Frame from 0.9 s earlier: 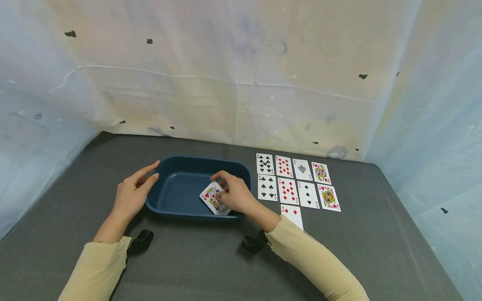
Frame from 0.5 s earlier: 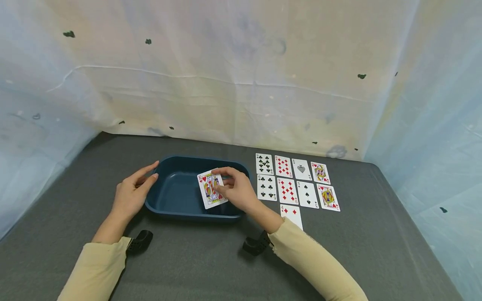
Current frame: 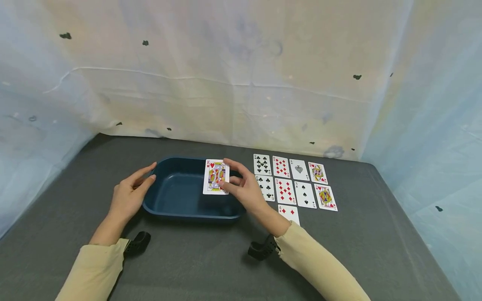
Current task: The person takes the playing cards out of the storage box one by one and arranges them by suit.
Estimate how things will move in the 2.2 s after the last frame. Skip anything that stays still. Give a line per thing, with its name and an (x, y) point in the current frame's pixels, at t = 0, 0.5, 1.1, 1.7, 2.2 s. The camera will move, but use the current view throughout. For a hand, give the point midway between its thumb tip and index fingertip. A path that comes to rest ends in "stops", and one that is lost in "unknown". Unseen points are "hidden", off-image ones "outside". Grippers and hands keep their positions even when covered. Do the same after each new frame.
king of hearts playing card: (216, 177) (262, 186) (313, 209) (333, 225) (334, 227)
right hand: (218, 172) (264, 182) (314, 203) (333, 218) (334, 224)

